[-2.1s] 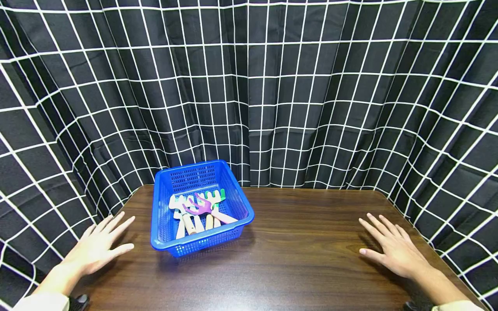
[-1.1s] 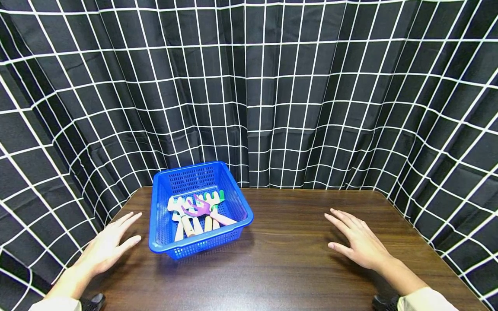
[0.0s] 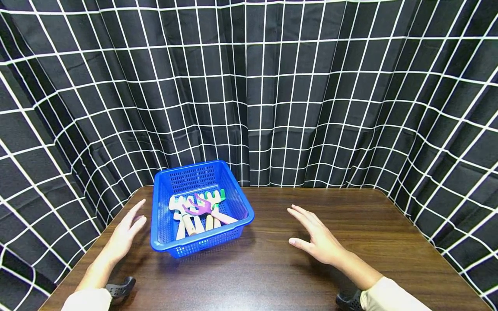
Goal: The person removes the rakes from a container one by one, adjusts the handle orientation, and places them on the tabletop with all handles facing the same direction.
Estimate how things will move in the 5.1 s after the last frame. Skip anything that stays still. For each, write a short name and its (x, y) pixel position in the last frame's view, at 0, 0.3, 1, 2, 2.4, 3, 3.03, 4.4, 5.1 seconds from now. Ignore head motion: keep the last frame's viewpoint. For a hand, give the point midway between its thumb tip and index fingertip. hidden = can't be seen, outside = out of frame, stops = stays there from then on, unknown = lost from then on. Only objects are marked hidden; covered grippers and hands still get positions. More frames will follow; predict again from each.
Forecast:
purple rake with pink handle: (212, 211) (212, 211) (212, 211) (212, 211) (212, 211) (212, 211) (212, 211) (208, 210) (213, 183)
left hand: (149, 208) (153, 207) (162, 208) stops
right hand: (294, 225) (285, 226) (266, 219) (233, 194) (223, 193) (214, 204) (214, 205) (216, 217) (219, 193)

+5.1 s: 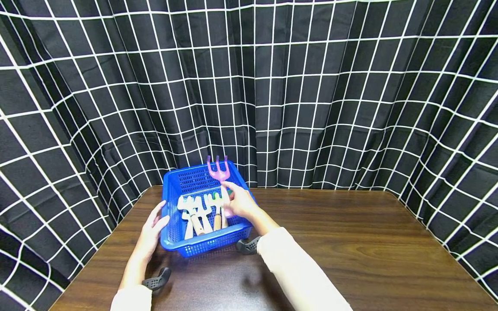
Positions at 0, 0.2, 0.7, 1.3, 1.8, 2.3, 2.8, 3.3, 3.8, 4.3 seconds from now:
purple rake with pink handle: (222, 183) (229, 174) (247, 165) (264, 165) (271, 179) (269, 195) (270, 204) stops
right hand: (227, 194) (232, 185) (247, 177) (265, 176) (273, 188) (272, 204) (273, 213) stops

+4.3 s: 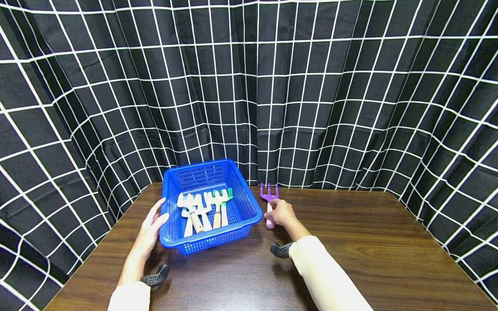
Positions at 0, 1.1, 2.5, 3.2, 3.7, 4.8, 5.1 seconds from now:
right hand: (273, 209) (264, 188) (210, 202) (198, 214) (193, 223) (193, 229) (192, 230)

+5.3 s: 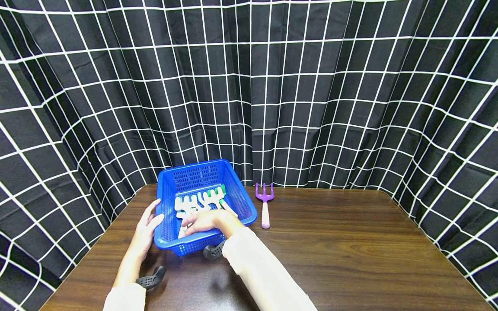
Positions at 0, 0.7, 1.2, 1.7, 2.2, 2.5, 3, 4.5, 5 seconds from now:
lime green rake with wooden handle: (190, 215) (193, 215) (195, 212) (196, 212) (195, 215) (195, 215) (192, 209) (234, 163) (259, 162)
right hand: (187, 231) (193, 223) (202, 212) (202, 208) (200, 223) (200, 223) (200, 216) (238, 174) (261, 172)

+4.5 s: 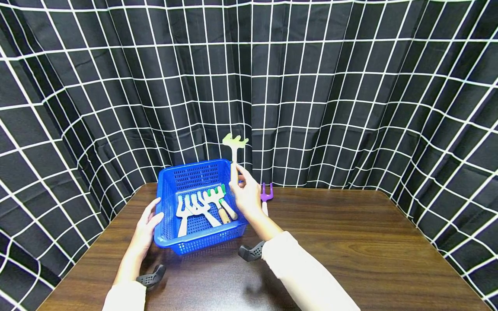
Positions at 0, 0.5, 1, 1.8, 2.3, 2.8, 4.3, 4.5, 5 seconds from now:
lime green rake with wooden handle: (234, 162) (259, 162) (272, 176) (284, 195) (286, 202) stops
right hand: (238, 173) (261, 171) (274, 187) (290, 203) (292, 209) (293, 208) (293, 200) (289, 194) (269, 182)

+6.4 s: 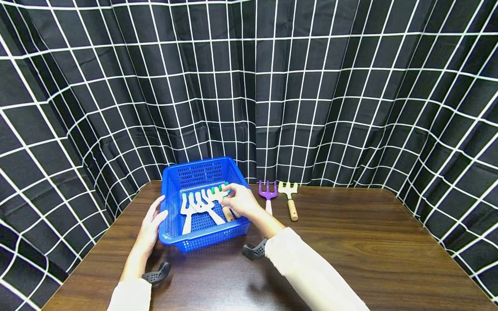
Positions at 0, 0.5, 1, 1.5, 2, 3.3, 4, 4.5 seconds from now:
pale blue rake with white handle: (209, 210) (209, 210) (209, 210) (208, 210) (209, 208) (209, 208) (202, 205) (202, 198)
right hand: (227, 196) (220, 209) (217, 217) (215, 221) (218, 214) (222, 217) (222, 212) (225, 203)

